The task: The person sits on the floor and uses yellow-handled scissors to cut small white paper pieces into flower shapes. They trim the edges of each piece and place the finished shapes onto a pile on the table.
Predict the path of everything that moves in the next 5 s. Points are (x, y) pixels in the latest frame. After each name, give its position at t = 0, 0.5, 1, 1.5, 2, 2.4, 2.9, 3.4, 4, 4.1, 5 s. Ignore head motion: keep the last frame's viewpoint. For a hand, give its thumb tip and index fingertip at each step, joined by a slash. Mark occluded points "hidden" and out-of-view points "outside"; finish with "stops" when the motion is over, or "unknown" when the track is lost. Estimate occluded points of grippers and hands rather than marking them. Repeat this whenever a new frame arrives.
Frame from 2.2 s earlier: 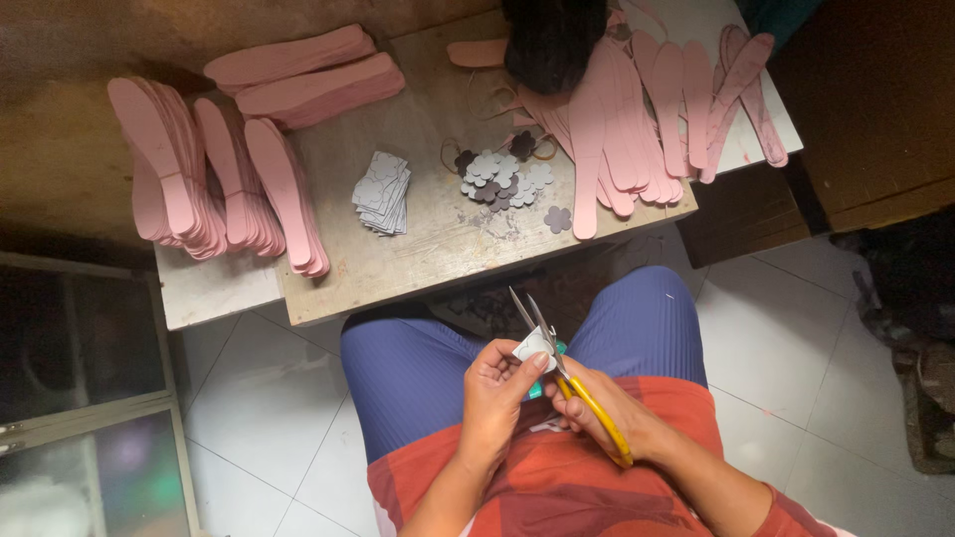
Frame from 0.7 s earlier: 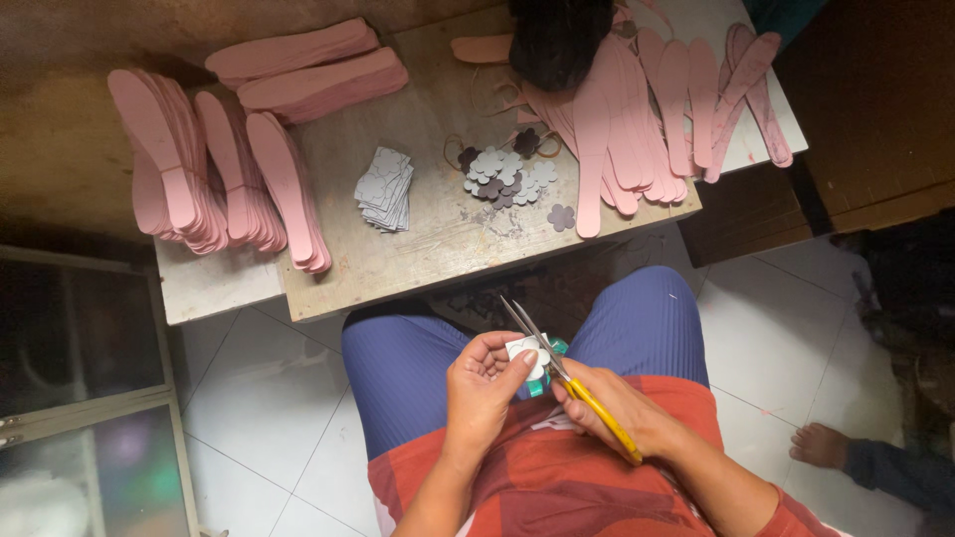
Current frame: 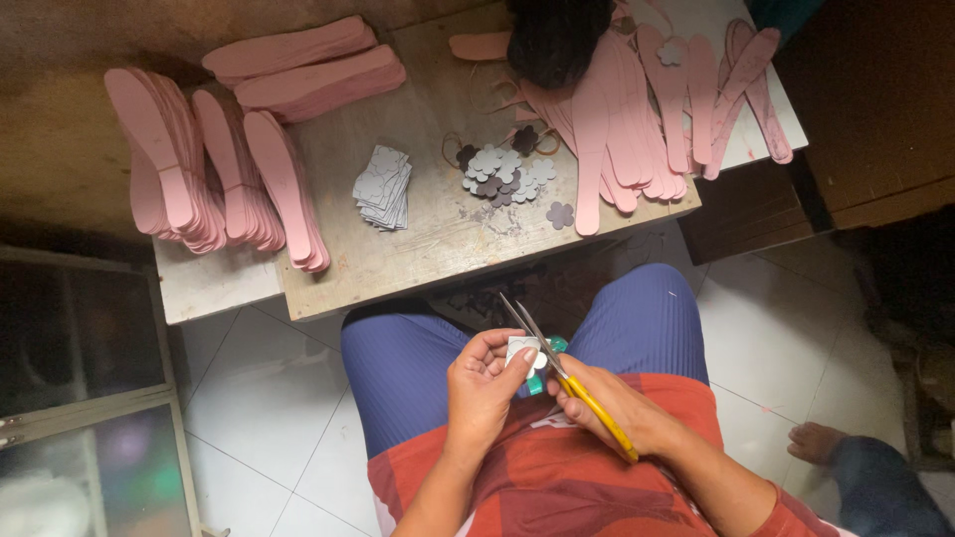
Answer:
white paper piece: (525, 354) (515, 349) (514, 350) (515, 338) (518, 341) (514, 341) (513, 342) (510, 333) (513, 336) stops
left hand: (527, 352)/(522, 333) (518, 346)/(503, 321) (522, 349)/(499, 317) (525, 346)/(497, 314) (530, 346)/(507, 319) (526, 349)/(501, 318) (527, 348)/(504, 317) (514, 342)/(490, 312) stops
right hand: (561, 407)/(550, 386) (556, 406)/(555, 400) (561, 410)/(563, 402) (561, 402)/(559, 399) (564, 402)/(551, 388) (555, 407)/(548, 386) (552, 406)/(554, 384) (553, 407)/(562, 396) (559, 411)/(564, 400) (556, 415)/(567, 401) (561, 410)/(557, 397)

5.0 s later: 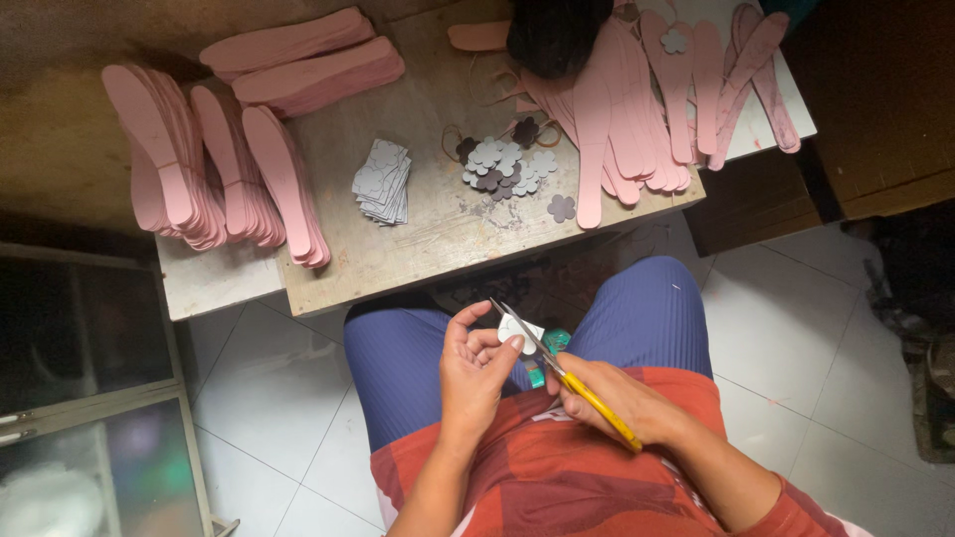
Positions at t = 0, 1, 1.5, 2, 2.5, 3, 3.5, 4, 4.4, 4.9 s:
white paper piece: (519, 333) (549, 339) (537, 343) (540, 345) (533, 347) (529, 350) (520, 349) (521, 343) stops
left hand: (515, 342)/(488, 307) (547, 350)/(545, 351) (537, 340)/(532, 331) (540, 348)/(535, 331) (532, 349)/(526, 331) (531, 347)/(527, 331) (523, 348)/(517, 327) (531, 342)/(507, 310) stops
right hand: (563, 405)/(560, 392) (576, 399)/(540, 355) (566, 400)/(546, 365) (572, 400)/(546, 360) (568, 402)/(564, 390) (556, 402)/(564, 379) (565, 406)/(568, 393) (556, 405)/(560, 383) stops

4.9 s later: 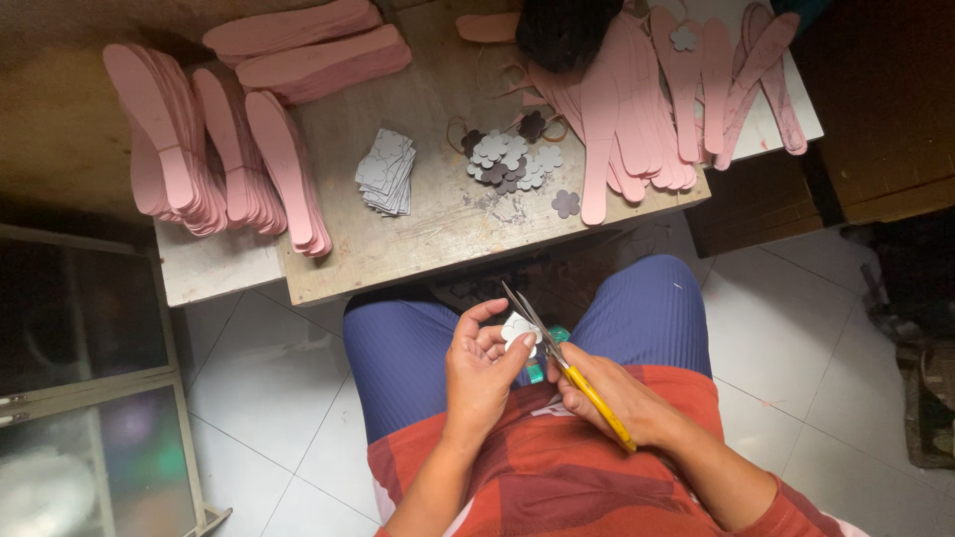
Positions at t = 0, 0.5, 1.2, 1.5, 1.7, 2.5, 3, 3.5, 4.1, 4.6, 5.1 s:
white paper piece: (519, 331) (514, 327) (517, 327) (518, 324) (518, 324) (524, 330) (528, 334) (543, 335) stops
left hand: (529, 338)/(504, 304) (517, 334)/(485, 295) (519, 338)/(482, 292) (512, 335)/(472, 290) (519, 334)/(481, 290) (520, 342)/(485, 292) (523, 339)/(504, 306) (536, 340)/(538, 336) (546, 346)/(546, 347) (542, 341)/(536, 328) (534, 342)/(530, 324)
right hand: (555, 402)/(558, 379) (556, 400)/(565, 382) (560, 406)/(570, 388) (561, 406)/(576, 392) (560, 405)/(573, 387) (567, 408)/(573, 391) (570, 403)/(551, 379) (582, 396)/(542, 364) (577, 398)/(547, 358) (575, 401)/(539, 334) (581, 402)/(549, 369)

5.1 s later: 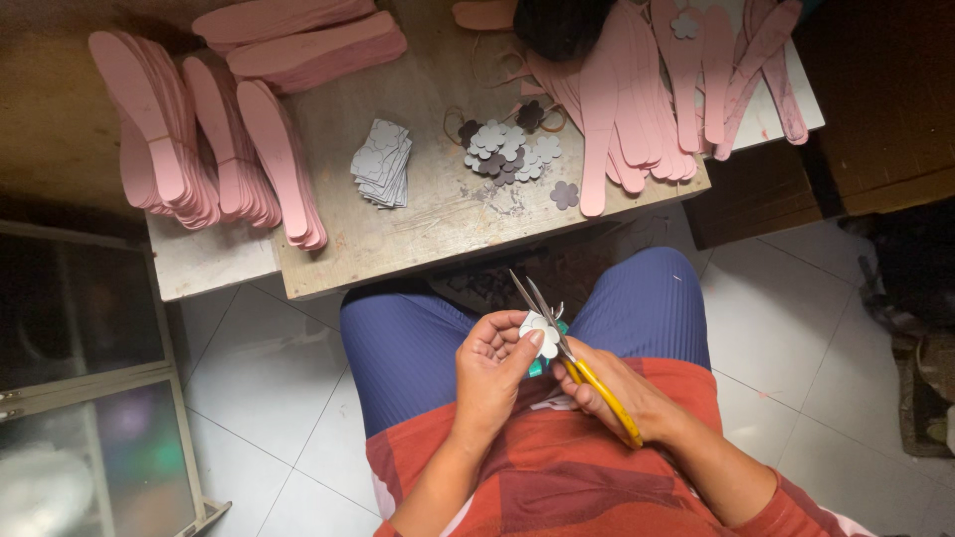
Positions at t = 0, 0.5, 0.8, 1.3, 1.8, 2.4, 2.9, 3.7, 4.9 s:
yellow-handled scissors: (573, 361) (567, 356) (564, 344) (568, 340) (567, 340) (564, 344) stops
white paper piece: (539, 334) (531, 321) (527, 311) (531, 305) (529, 307) (516, 311) (521, 315) (516, 311) (507, 306)
left hand: (533, 335)/(529, 317) (530, 326)/(515, 302) (529, 314)/(513, 294) (533, 311)/(518, 286) (531, 312)/(518, 287) (519, 314)/(507, 291) (524, 319)/(513, 295) (526, 317)/(510, 288) (511, 314)/(483, 280)
right hand: (580, 395)/(548, 363) (562, 383)/(549, 367) (562, 379)/(535, 339) (563, 381)/(534, 308) (572, 377)/(528, 317) (571, 380)/(551, 356) (568, 385)/(544, 350) (568, 385)/(537, 340) (561, 393)/(566, 364)

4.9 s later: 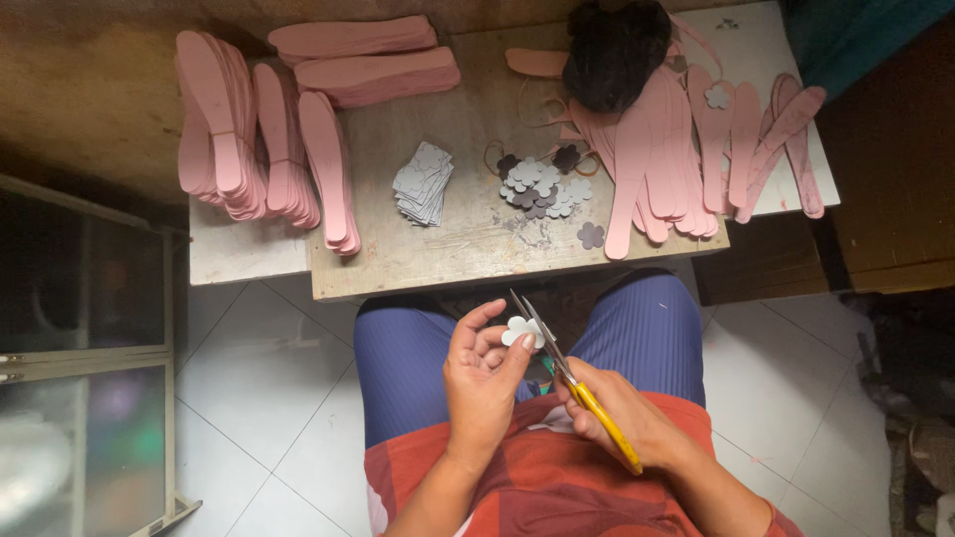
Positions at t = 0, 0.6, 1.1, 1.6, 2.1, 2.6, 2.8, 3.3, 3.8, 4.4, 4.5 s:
white paper piece: (522, 333) (528, 334) (525, 334) (536, 341) (543, 342) (560, 345) (558, 345) (541, 345) (533, 339) (547, 349) (540, 347)
left hand: (526, 341)/(502, 304) (532, 344)/(509, 305) (519, 338)/(491, 298) (529, 345)/(503, 303) (540, 347)/(527, 325) (551, 355)/(544, 347) (553, 353)/(544, 345) (532, 349)/(531, 334) (527, 339)/(521, 326) (540, 350)/(535, 337) (537, 351)/(529, 335)
right hand: (571, 424)/(573, 397) (577, 417)/(566, 397) (574, 429)/(579, 407) (574, 425)/(564, 396) (593, 414)/(542, 375) (598, 413)/(545, 374) (588, 413)/(546, 365) (592, 428)/(551, 396) (591, 424)/(542, 396) (584, 421)/(541, 379) (586, 423)/(538, 372)

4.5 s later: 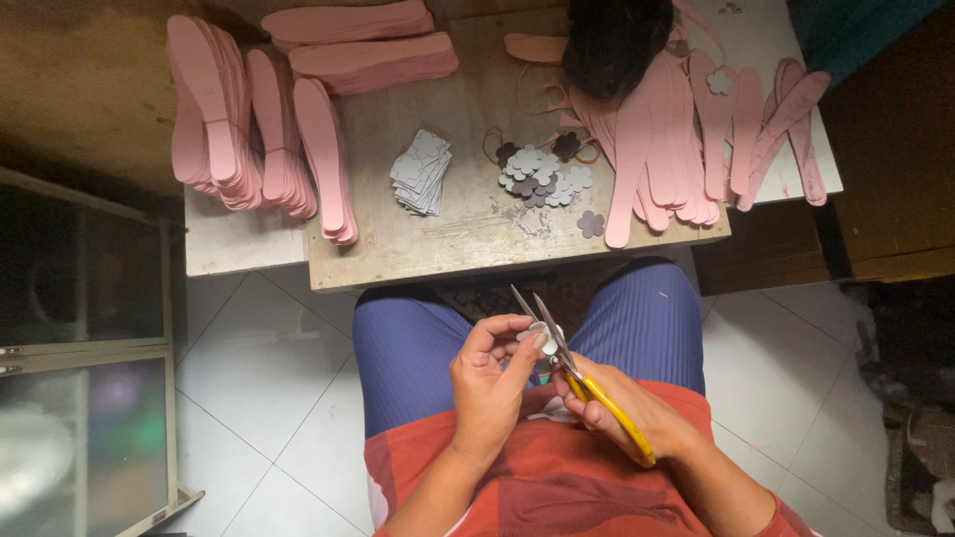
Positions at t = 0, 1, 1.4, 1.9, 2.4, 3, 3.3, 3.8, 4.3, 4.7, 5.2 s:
left hand: (537, 340)/(529, 325) (556, 345)/(548, 337) (555, 346)/(548, 343) (556, 342)/(547, 338) (557, 342)/(555, 331) (546, 343)/(543, 326) (540, 341)/(537, 325) (539, 343)/(536, 322) (539, 343)/(528, 318) (529, 340)/(518, 316) (532, 342)/(513, 315)
right hand: (585, 412)/(537, 362) (587, 409)/(543, 339) (579, 414)/(543, 336) (577, 411)/(545, 346) (577, 409)/(549, 330) (579, 410)/(545, 348) (578, 413)/(548, 352) (577, 410)/(557, 376) (579, 412)/(549, 369) (575, 415)/(571, 393) (573, 415)/(560, 382)

